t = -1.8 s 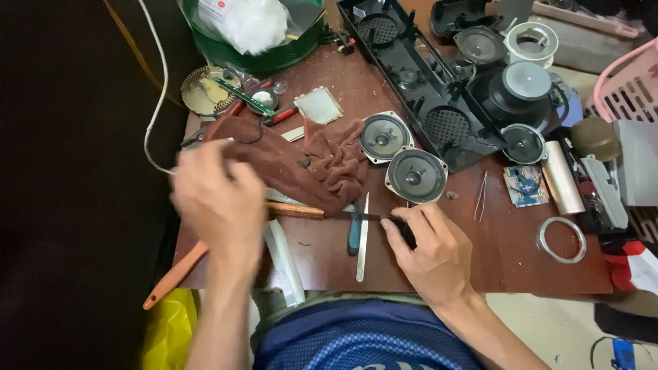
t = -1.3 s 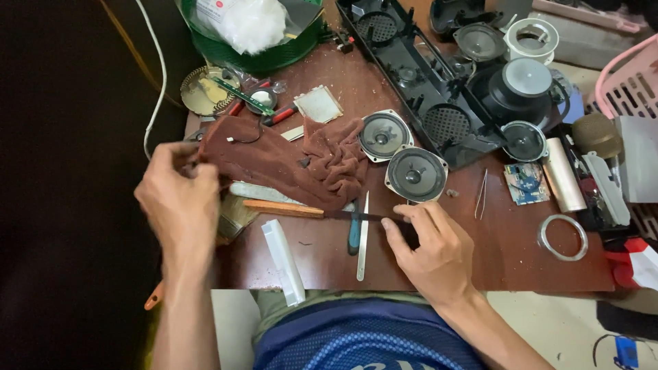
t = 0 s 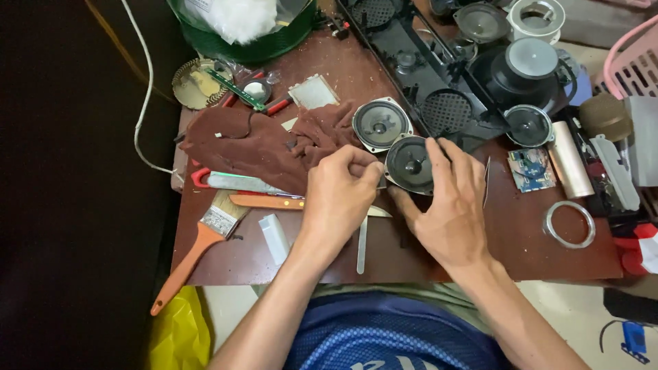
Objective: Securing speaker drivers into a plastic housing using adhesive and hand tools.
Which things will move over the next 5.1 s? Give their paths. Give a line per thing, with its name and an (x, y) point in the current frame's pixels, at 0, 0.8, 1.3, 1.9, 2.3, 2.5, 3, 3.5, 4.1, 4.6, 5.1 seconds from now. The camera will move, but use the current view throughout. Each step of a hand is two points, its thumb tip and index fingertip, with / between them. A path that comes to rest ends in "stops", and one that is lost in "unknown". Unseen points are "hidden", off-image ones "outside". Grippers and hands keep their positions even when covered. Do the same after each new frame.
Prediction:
right hand: (394, 187)/(429, 138) (390, 203)/(426, 146) (392, 200)/(425, 149) (395, 202)/(425, 150) (393, 201)/(425, 150) (396, 202)/(425, 149) (395, 202)/(425, 149) (393, 201)/(424, 150) (394, 200)/(424, 149) (395, 202)/(422, 149) (399, 197)/(432, 147)

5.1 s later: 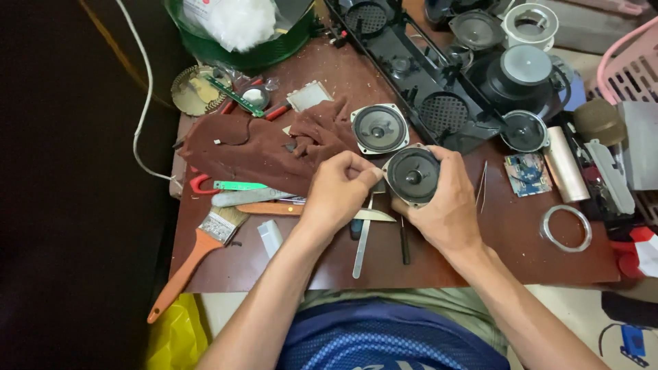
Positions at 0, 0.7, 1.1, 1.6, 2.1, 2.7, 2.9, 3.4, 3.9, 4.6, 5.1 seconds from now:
small razor blade: (378, 186) (386, 189) (388, 184) (392, 194) (386, 182) (389, 182) (392, 179) (389, 186) (366, 174) (381, 173) (383, 177)
left hand: (375, 174)/(373, 172) (382, 175)/(383, 178) (381, 174)/(382, 176) (386, 184)/(389, 187) (380, 175)/(383, 176) (382, 171)/(383, 173) (387, 166)/(385, 169) (385, 175)/(384, 181) (367, 161)/(373, 156) (385, 183)/(377, 171) (384, 178)/(380, 176)

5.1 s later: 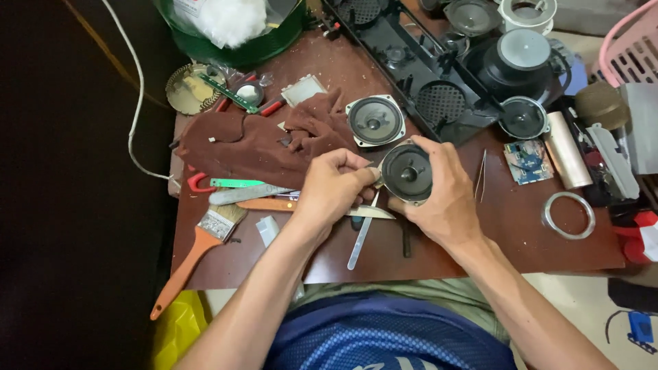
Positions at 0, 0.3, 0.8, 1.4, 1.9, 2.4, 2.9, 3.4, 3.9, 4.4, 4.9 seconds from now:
small razor blade: (375, 172) (374, 166) (376, 160) (377, 163) (379, 161) (367, 169) (353, 178) (389, 170) (391, 178) (363, 181) (381, 176)
knife with orange wooden handle: (290, 206) (290, 206) (290, 206) (290, 206) (290, 206) (290, 206) (275, 196) stops
flat silver tweezers: (363, 230) (363, 230) (363, 230) (363, 230) (363, 230) (356, 253) (352, 165) hidden hidden hidden hidden
left hand: (376, 173)/(372, 171) (376, 173)/(373, 170) (378, 169)/(374, 168) (376, 172)/(374, 171) (377, 167)/(377, 167) (370, 183)/(365, 181) (353, 193)/(351, 185) (382, 172)/(377, 172) (381, 176)/(378, 172) (358, 176)/(368, 163) (377, 167)/(375, 171)
right hand: (392, 204)/(414, 138) (389, 201)/(410, 139) (388, 205)/(408, 141) (390, 202)/(409, 140) (390, 201)/(410, 139) (393, 195)/(422, 137) (390, 185)/(433, 138) (389, 192)/(423, 137) (396, 199)/(415, 135) (381, 215)/(431, 137) (388, 205)/(416, 145)

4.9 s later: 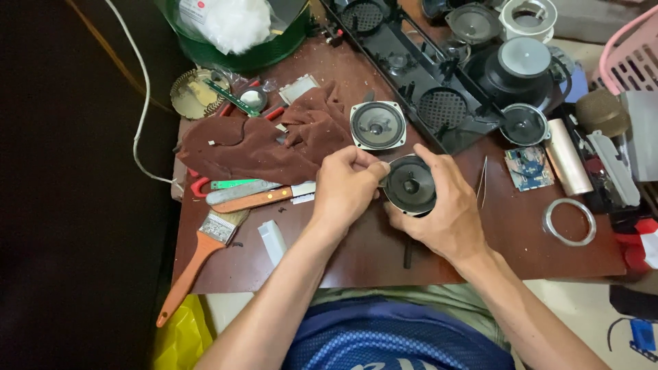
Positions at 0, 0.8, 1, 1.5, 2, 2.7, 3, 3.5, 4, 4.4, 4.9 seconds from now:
small razor blade: (385, 179) (384, 193) (386, 179) (383, 185) (382, 190) (383, 182) (381, 191) (373, 186) (380, 190) (382, 186) (382, 193)
left hand: (381, 169)/(379, 173) (379, 182)/(377, 186) (382, 168)/(379, 171) (378, 174)/(377, 175) (377, 180)/(376, 180) (378, 171)/(378, 173) (377, 182)/(376, 182) (374, 175)/(373, 172) (379, 183)/(377, 187) (379, 175)/(375, 178) (377, 183)/(378, 188)
right hand: (391, 208)/(420, 148) (390, 204)/(418, 145) (390, 205)/(415, 146) (388, 205)/(414, 145) (386, 206)/(414, 144) (391, 204)/(415, 145) (395, 212)/(406, 141) (375, 204)/(419, 143) (381, 206)/(409, 142) (383, 208)/(411, 142) (384, 207)/(415, 143)

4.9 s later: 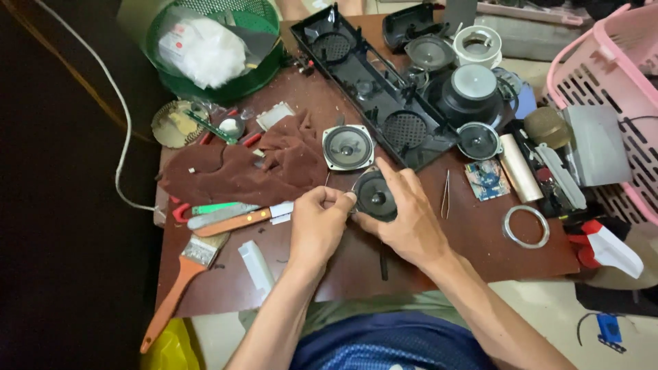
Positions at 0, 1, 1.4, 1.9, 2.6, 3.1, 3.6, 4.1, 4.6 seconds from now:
small razor blade: (352, 208) (351, 201) (350, 204) (351, 199) (351, 199) (352, 197) (351, 200) (351, 208) (327, 204)
left hand: (347, 199)/(349, 204) (348, 191)/(348, 197) (349, 197)/(349, 204) (352, 192)/(352, 199) (346, 190)/(348, 198) (349, 188)/(348, 195) (347, 192)/(346, 201) (349, 202)/(349, 213) (323, 195)/(326, 204)

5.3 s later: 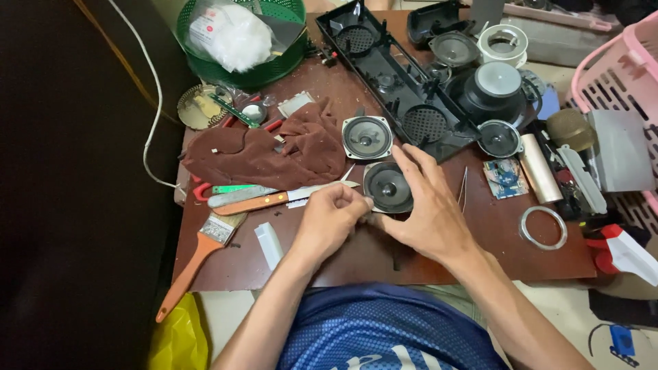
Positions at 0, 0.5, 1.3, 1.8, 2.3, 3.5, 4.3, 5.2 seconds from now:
small razor blade: (366, 215) (352, 191) (363, 194) (364, 186) (366, 185) (360, 197) stops
left hand: (365, 206)/(366, 209) (354, 181)/(351, 185) (361, 185)/(359, 191) (361, 179)/(357, 183) (364, 176)/(360, 182) (362, 187)/(361, 195) (360, 184)/(357, 194) (359, 193)/(356, 201)
right hand: (376, 220)/(394, 146) (361, 221)/(405, 153) (365, 207)/(397, 153) stops

